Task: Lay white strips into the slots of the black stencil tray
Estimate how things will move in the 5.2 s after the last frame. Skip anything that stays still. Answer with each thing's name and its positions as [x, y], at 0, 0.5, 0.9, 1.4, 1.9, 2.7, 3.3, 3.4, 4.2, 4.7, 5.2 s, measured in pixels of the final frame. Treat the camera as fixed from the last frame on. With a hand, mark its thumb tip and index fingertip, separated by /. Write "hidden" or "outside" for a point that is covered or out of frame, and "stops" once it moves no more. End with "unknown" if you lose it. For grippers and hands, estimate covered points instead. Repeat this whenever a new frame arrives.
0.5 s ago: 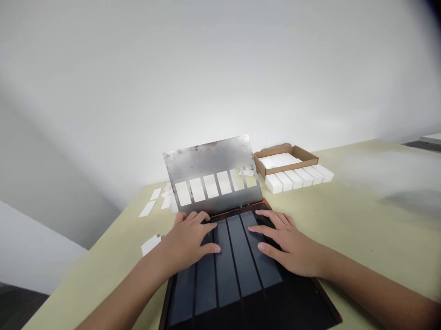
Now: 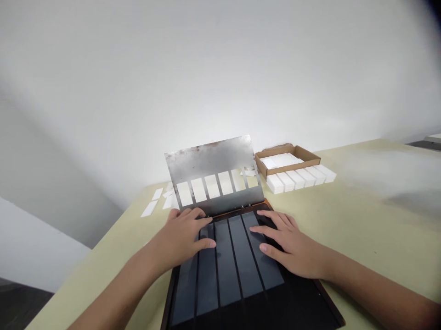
hinged metal stencil lid: [214, 178] [214, 178] [215, 192] [224, 229] [236, 274] stops
stack of white strips: [153, 252] [153, 252] [153, 252] [156, 257] [155, 255] [131, 284] [185, 265] [187, 266] [207, 260] [224, 252] [240, 247]
left hand: [214, 239]/[213, 222] [159, 235]/[167, 227] [152, 233]/[151, 220] [161, 273]/[166, 228] [154, 260]/[154, 246] [114, 329]/[140, 251] [183, 296]/[196, 250] [183, 297]/[199, 249] [205, 288]/[221, 236] [226, 277]/[235, 230] [249, 273]/[253, 227]
right hand: [261, 245]/[251, 231] [231, 188]/[228, 170] [210, 164]/[215, 167] unknown

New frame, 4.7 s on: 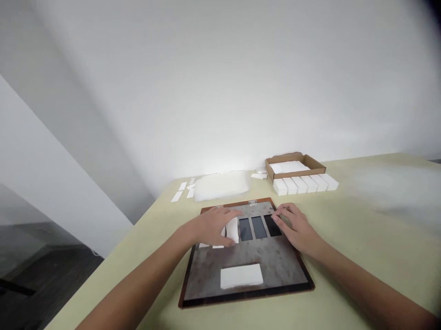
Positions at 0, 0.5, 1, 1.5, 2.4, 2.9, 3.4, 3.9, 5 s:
stack of white strips: [232, 230] [244, 228] [247, 228] [258, 226] hidden hidden hidden hidden hidden
left hand: [232, 245]/[242, 215] [249, 245]/[255, 215] [249, 245]/[258, 210] [264, 241]/[266, 204] [259, 235]/[266, 219] [246, 245]/[253, 214] [243, 239]/[254, 217] [245, 240]/[249, 225] [243, 256]/[249, 231]
right hand: [276, 216]/[273, 219] [275, 216]/[272, 220] [274, 217]/[271, 219] [274, 217]/[271, 218] [269, 231]/[266, 223] [268, 232]/[265, 225] [268, 230]/[262, 222] stops

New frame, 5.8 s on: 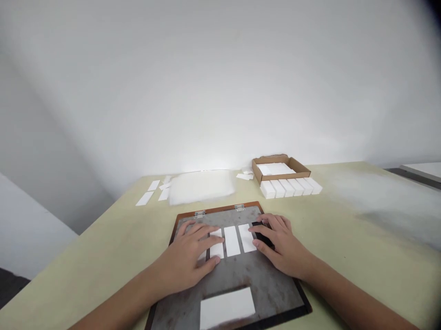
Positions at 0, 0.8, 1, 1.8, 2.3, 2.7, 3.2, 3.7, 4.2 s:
left hand: [216, 256]/[224, 245] [214, 259]/[225, 244] [215, 257]/[223, 250] [216, 267]/[217, 270] [192, 266]/[208, 245] [193, 264]/[207, 245] [188, 256]/[202, 243] [181, 267]/[192, 246] [194, 263]/[208, 240]
right hand: [257, 241]/[250, 233] [257, 241]/[251, 234] [257, 241]/[251, 234] [258, 241]/[251, 234] [260, 239]/[253, 233] [266, 239]/[258, 231] [265, 241]/[257, 234] stops

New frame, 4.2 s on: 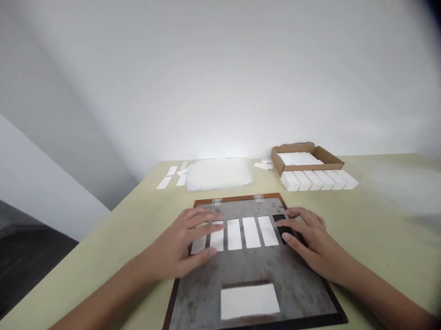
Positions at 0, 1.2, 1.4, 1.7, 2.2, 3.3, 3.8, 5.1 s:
hinged metal stencil lid: [245, 255] [245, 255] [245, 255] [246, 254] [252, 249] [236, 167] [226, 167] [226, 167]
left hand: [213, 249]/[227, 228] [248, 243]/[260, 240] [251, 279]/[267, 255] [251, 314]/[269, 293] [253, 296]/[255, 305] [234, 145]/[233, 133] [178, 231]/[191, 231] [181, 288]/[198, 270]
right hand: [286, 235]/[277, 227] [284, 232]/[276, 226] [287, 229]/[277, 223] [287, 233]/[277, 228] [312, 211]/[296, 202] [284, 232]/[276, 219] [278, 224]/[276, 206] [194, 231]/[189, 216]

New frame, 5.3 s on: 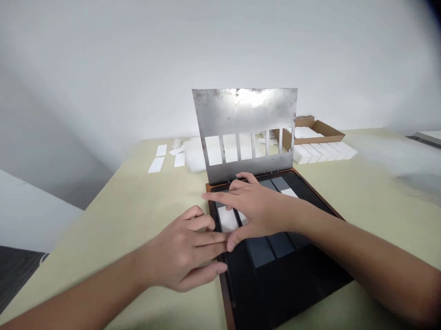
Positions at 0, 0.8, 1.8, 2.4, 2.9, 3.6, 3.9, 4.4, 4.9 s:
left hand: [224, 263]/[236, 249] [220, 241]/[230, 225] [223, 275]/[239, 249] [220, 261]/[237, 244] [220, 251]/[235, 246] [220, 251]/[236, 245] [220, 252]/[236, 246] [220, 252]/[236, 245] [214, 238]/[231, 241]
right hand: [225, 248]/[205, 196] [223, 237]/[208, 207] [229, 214]/[212, 210] [226, 211]/[221, 201] [232, 214]/[237, 222] [237, 218]/[239, 226] [236, 219]/[239, 227] [233, 219]/[238, 227] [244, 217]/[251, 225]

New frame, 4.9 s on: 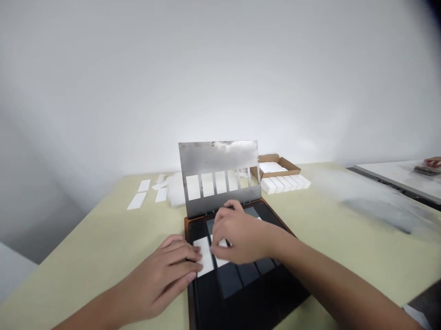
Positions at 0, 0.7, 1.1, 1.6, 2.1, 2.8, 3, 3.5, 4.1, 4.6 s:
white strip: [203, 256] [205, 261] [205, 261] [205, 261] [202, 262] [204, 267] [205, 267] [206, 268] [205, 265] [203, 263]
left hand: [189, 275]/[204, 276] [197, 259]/[211, 253] [194, 256]/[205, 257] [198, 261]/[206, 264] [201, 299]/[207, 282] [201, 292]/[201, 295] [201, 293]/[203, 292] [201, 295]/[205, 291] [201, 296]/[201, 298] [202, 298]/[205, 292]
right hand: [216, 249]/[223, 257] [232, 243]/[222, 246] [225, 254]/[216, 241] [224, 266]/[220, 247] [221, 258]/[213, 243] [208, 248]/[197, 262] [207, 248]/[196, 260] [200, 251]/[193, 257] [201, 259]/[204, 257] [203, 247]/[206, 246]

